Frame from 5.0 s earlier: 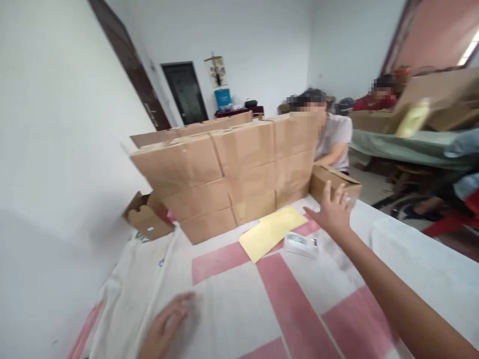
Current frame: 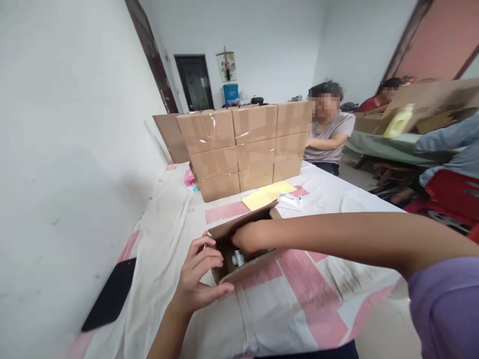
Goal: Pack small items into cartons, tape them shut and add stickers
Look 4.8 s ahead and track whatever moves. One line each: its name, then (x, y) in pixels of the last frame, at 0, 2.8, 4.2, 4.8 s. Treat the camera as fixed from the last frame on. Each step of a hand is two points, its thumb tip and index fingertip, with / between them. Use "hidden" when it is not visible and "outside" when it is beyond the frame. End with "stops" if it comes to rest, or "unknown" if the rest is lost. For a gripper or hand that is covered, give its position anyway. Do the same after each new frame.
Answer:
small brown carton: (243, 249) (243, 240) stops
left hand: (235, 285)/(225, 266) (250, 254)/(244, 233) stops
right hand: (237, 259)/(243, 253) (295, 198)/(297, 196) (300, 204)/(305, 207) (301, 203)/(312, 207)

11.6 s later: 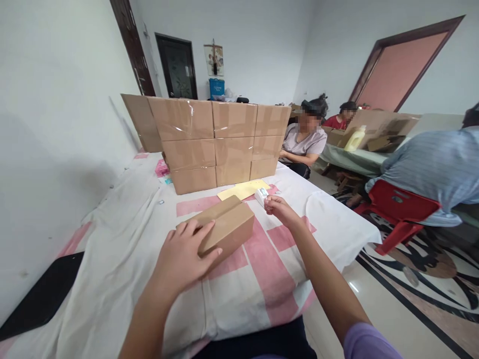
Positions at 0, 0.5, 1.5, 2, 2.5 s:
strip of clear tape: (266, 204) (223, 219) (222, 210) stops
right hand: (264, 202)/(272, 207) (226, 221)/(232, 217) (226, 211)/(230, 206) (225, 218)/(231, 209) (224, 214)/(232, 204)

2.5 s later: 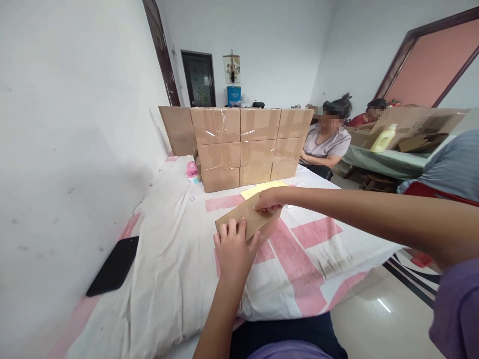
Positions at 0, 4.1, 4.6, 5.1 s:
small brown carton: (247, 220) hidden hidden (258, 218)
blue-edged white sticker: hidden (293, 191) (274, 211) (282, 212)
right hand: (254, 210)/(261, 201) (293, 189)/(293, 193) (272, 207)/(274, 213) (275, 205)/(280, 212)

